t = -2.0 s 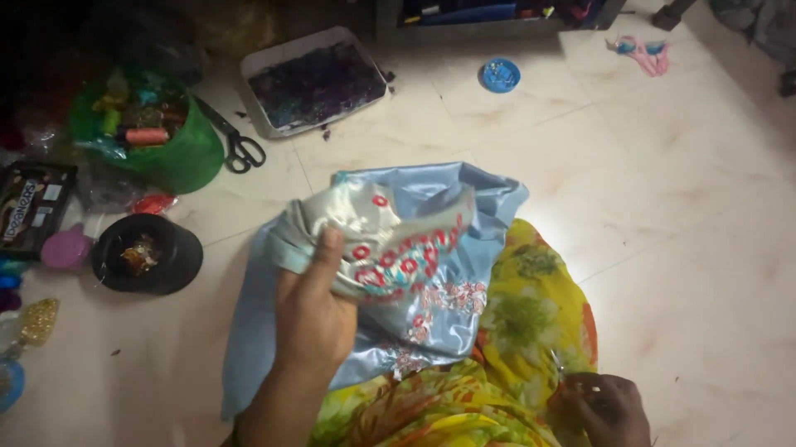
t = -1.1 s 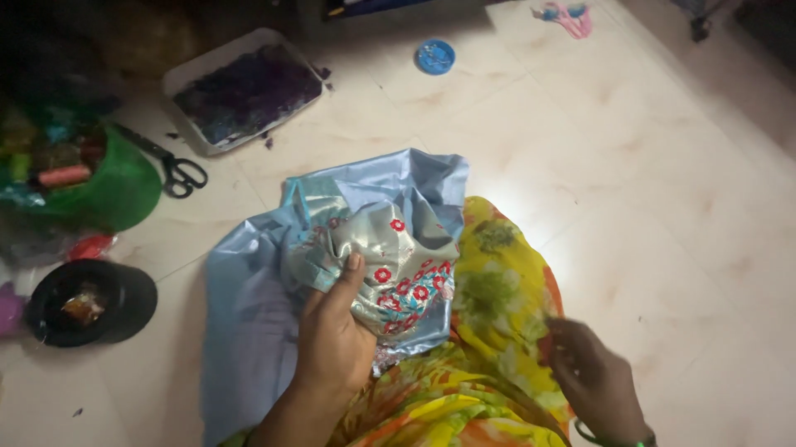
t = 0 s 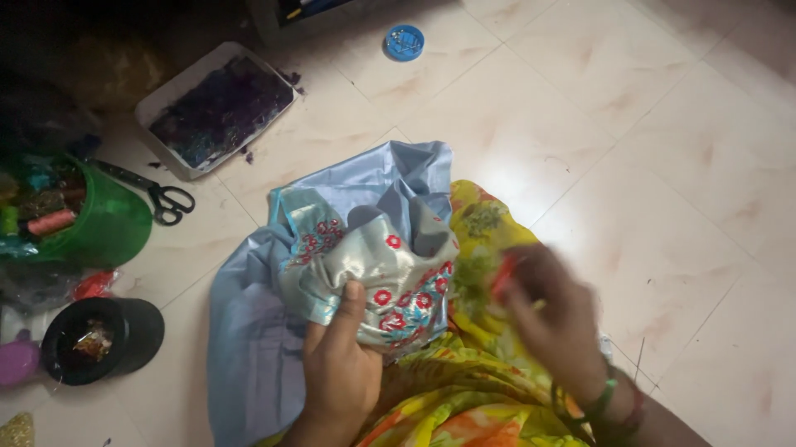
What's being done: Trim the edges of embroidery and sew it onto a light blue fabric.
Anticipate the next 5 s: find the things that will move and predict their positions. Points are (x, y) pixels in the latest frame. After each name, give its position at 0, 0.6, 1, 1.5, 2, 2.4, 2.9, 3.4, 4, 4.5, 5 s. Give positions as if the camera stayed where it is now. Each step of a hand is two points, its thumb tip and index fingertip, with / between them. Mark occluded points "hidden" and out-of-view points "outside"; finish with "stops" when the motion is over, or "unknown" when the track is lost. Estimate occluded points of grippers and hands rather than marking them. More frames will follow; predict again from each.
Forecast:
light blue satin fabric with gold border and red flower embroidery: (341, 267) (352, 267) (358, 267) (366, 267) (364, 266) (365, 266) stops
small red-handled scissors: (501, 273) (448, 309) (452, 315) (456, 316) (453, 321) (461, 321) (461, 325) (458, 332) (460, 343) (457, 335) (460, 328)
left hand: (350, 287)/(360, 258) (359, 291)/(368, 262) (375, 285)/(377, 262) (386, 288)/(387, 265) (384, 290)/(380, 264) (388, 294)/(389, 270) (390, 294)/(387, 270) (391, 293)/(387, 271) (390, 295)/(385, 271) (395, 296)/(389, 272) (398, 299)/(391, 273)
right hand: (509, 281)/(512, 258) (459, 327)/(456, 291) (458, 342)/(461, 304) (459, 335)/(466, 304) (458, 346)/(464, 311) (468, 345)/(475, 313) (464, 345)/(471, 319) (466, 364)/(471, 321) (468, 369)/(468, 332) (464, 364)/(467, 322) (470, 345)/(470, 316)

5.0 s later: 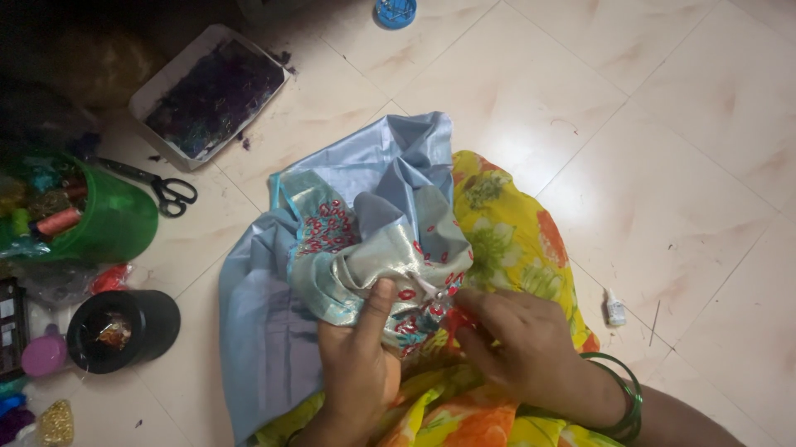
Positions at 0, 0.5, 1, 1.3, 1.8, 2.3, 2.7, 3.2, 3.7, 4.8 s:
light blue satin fabric with gold border and red flower embroidery: (353, 258) (351, 258) (351, 256) (350, 257) (347, 257) (351, 257) (354, 258) (353, 257) (356, 253) (392, 248)
small red-handled scissors: (450, 310) (457, 295) (452, 302) (467, 297) (477, 290) (461, 294) (460, 313) (464, 309) (507, 259) (553, 272)
left hand: (384, 287)/(375, 261) (380, 287)/(372, 261) (377, 287)/(371, 262) (375, 287)/(366, 262) (371, 289)/(360, 261) (374, 289)/(364, 262) (365, 292)/(380, 262) (363, 289)/(378, 257) (335, 288)/(361, 257) (414, 282)/(411, 266)
right hand: (462, 326)/(459, 297) (474, 316)/(470, 284) (460, 317)/(463, 296) (479, 319)/(477, 285) (482, 305)/(485, 277) (473, 313)/(473, 287) (468, 333)/(469, 297) (474, 319)/(471, 291) (490, 255)/(490, 215) (542, 276)/(526, 253)

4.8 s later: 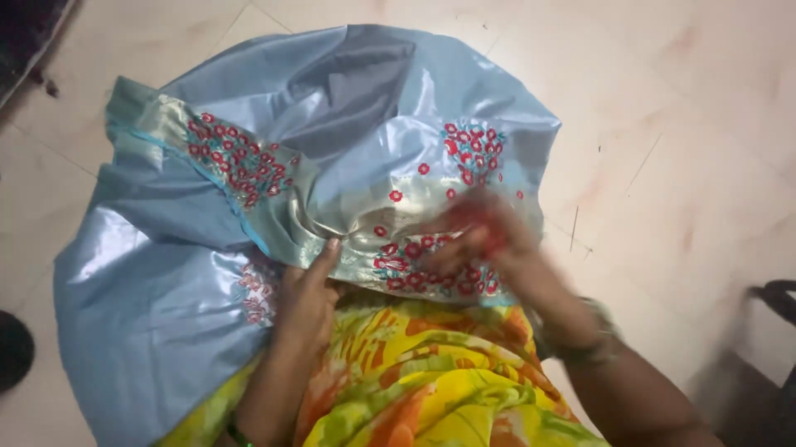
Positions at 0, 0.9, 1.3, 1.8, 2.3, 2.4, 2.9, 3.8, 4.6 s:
light blue satin fabric with gold border and red flower embroidery: (305, 205) (325, 183) (317, 183) (320, 190) (320, 182) (322, 180) (337, 185) (345, 185) (339, 183)
small red-handled scissors: (485, 223) (562, 187) (552, 185) (529, 265) (511, 280) (507, 273) (495, 263) (503, 263) (496, 277)
left hand: (334, 243)/(331, 224) (313, 210)/(236, 184) (447, 253)/(450, 237) (433, 241)/(432, 235) (469, 225)/(464, 221) (470, 224)/(464, 219) (468, 210)/(464, 206) (478, 219)/(474, 215) (492, 203)/(484, 199)
right hand: (473, 230)/(456, 203) (563, 199)/(545, 175) (556, 198)/(539, 174) (533, 266)/(539, 239) (518, 298)/(517, 271) (515, 296)/(512, 268) (505, 284)/(503, 256) (511, 285)/(513, 259) (511, 293)/(503, 271)

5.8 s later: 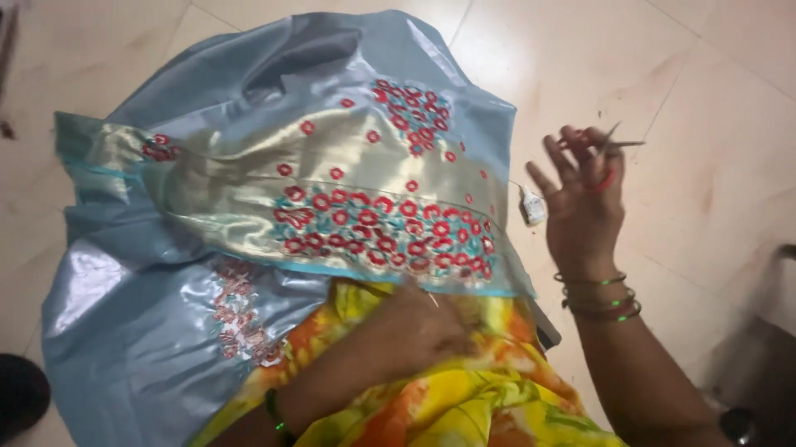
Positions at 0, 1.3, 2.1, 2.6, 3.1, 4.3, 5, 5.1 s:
light blue satin fabric with gold border and red flower embroidery: (276, 192) (258, 219) (254, 221) (253, 222) (262, 211) (259, 217) stops
small red-handled scissors: (597, 149) (423, 251) (414, 255) (424, 261) (450, 245) (435, 264) (433, 263) (436, 255)
left hand: (463, 339)/(459, 335) (376, 247)/(375, 243) (382, 260)/(377, 246) (371, 244)/(360, 244) (279, 222)/(289, 226) (383, 266)/(378, 282) stops
right hand: (605, 164)/(592, 138) (443, 281)/(441, 259) (432, 277)/(423, 254) (444, 282)/(433, 261) (474, 255)/(456, 228) (459, 284)/(457, 256) (456, 280)/(446, 254) (457, 266)/(454, 254)

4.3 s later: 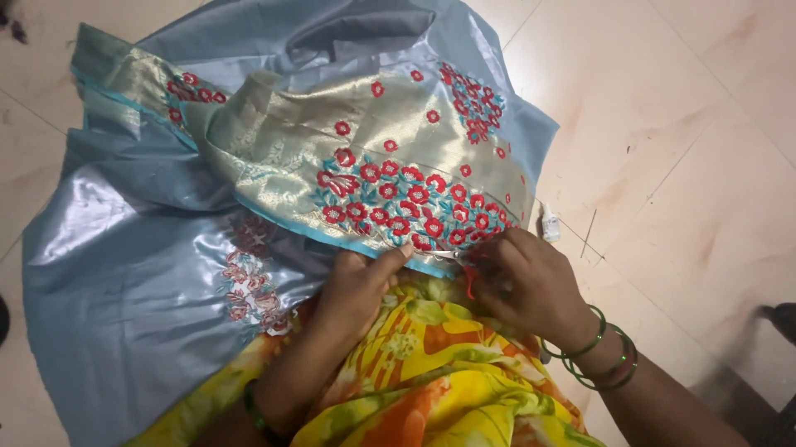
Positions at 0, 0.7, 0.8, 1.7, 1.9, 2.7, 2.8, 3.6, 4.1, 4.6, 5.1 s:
small red-handled scissors: (460, 261) (460, 258) (466, 252) (459, 270) (458, 267) (465, 263) (465, 263) (456, 261) (455, 272) (477, 264) (458, 265)
left hand: (405, 251)/(396, 266) (404, 250)/(396, 264) (403, 249)/(399, 262) (408, 245)/(401, 235) (408, 245)/(399, 234) (409, 246)/(403, 237) (409, 247)/(403, 240) (409, 246)/(406, 234) (409, 247)/(400, 232) (409, 248)/(402, 233) (410, 250)/(401, 240)
right hand: (480, 286)/(485, 257) (478, 280)/(476, 252) (483, 267)/(485, 255) (471, 296)/(488, 274) (472, 293)/(479, 268) (475, 291)/(484, 271) (475, 289)/(483, 270) (466, 285)/(475, 267) (468, 294)/(476, 271) (484, 286)/(486, 265) (471, 288)/(473, 267)

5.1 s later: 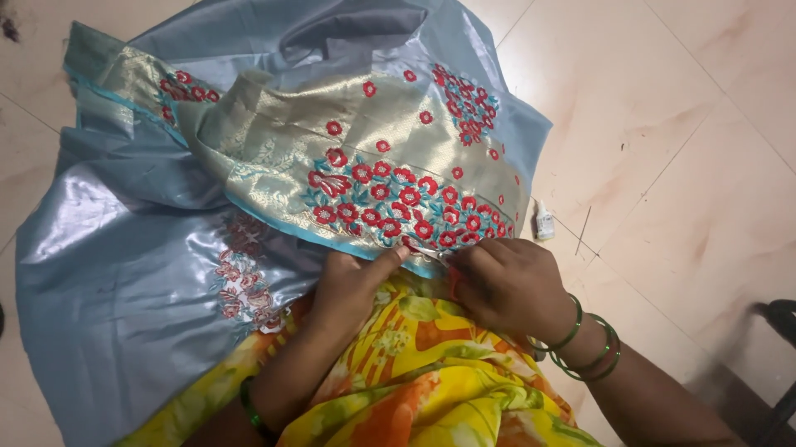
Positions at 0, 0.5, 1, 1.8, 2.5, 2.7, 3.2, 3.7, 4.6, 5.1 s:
small red-handled scissors: (448, 263) (483, 247) (450, 260) (441, 252) (457, 256) (454, 256) (493, 249) (451, 256) (566, 170) (452, 259)
left hand: (400, 250)/(391, 240) (389, 253)/(365, 245) (381, 248)/(343, 232) (400, 248)/(399, 251) (378, 245)/(391, 243) (381, 244)/(394, 241) (381, 243)/(390, 244) (388, 243)/(397, 239) stops
right hand: (461, 285)/(462, 264) (487, 265)/(499, 247) (462, 282)/(470, 257) (457, 270)/(462, 251) (468, 278)/(481, 257) (463, 276)/(475, 254) (497, 255)/(504, 241) (465, 278)/(469, 256) (549, 185)/(553, 163) (463, 282)/(460, 254)

